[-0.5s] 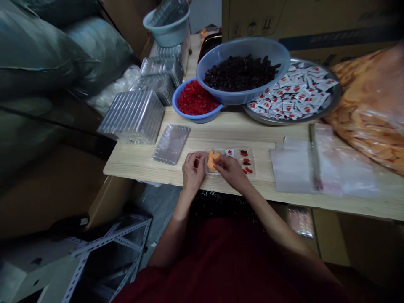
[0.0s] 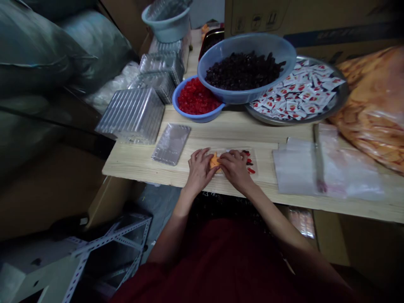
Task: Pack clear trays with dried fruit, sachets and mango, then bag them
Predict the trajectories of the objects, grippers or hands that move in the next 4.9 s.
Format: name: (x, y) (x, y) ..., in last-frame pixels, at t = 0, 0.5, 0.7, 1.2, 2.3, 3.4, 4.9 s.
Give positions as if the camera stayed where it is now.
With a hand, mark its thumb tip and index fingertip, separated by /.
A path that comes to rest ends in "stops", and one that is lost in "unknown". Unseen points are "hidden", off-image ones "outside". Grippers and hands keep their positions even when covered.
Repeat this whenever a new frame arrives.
clear compartment tray with dried fruit and sachets: (233, 162) (233, 162) (233, 162) (233, 162) (229, 167) (236, 176) (228, 166)
orange dried mango slices: (214, 161) (214, 165) (214, 165) (214, 165) (213, 165) (220, 180) (216, 174)
clear plastic tray lid: (172, 143) (172, 143) (172, 140) (171, 141) (228, 166) (238, 176) (230, 166)
left hand: (219, 167)/(216, 156) (178, 147)/(177, 149) (181, 144)/(178, 148) (180, 142)/(180, 145) (206, 166)/(200, 157) (225, 178)/(224, 173) (220, 169)/(220, 168)
right hand: (219, 163)/(216, 163) (252, 166)/(251, 156) (247, 168)/(246, 160) (249, 176)/(247, 165) (250, 171)/(249, 160) (264, 182)/(262, 173) (279, 176)/(288, 184)

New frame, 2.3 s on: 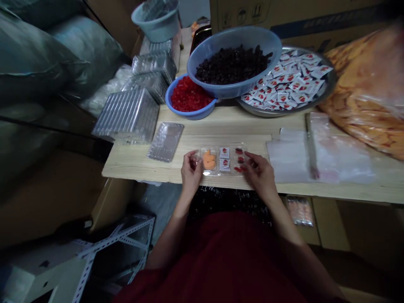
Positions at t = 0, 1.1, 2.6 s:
clear compartment tray with dried fruit and sachets: (224, 161) (232, 170) (224, 160)
orange dried mango slices: (209, 160) (216, 174) (212, 169)
clear plastic tray lid: (223, 160) (234, 169) (229, 158)
left hand: (202, 161)/(196, 153) (220, 171)/(220, 167) (215, 163)/(216, 162)
right hand: (245, 163)/(244, 153) (259, 173)/(256, 165) (273, 166)/(283, 174)

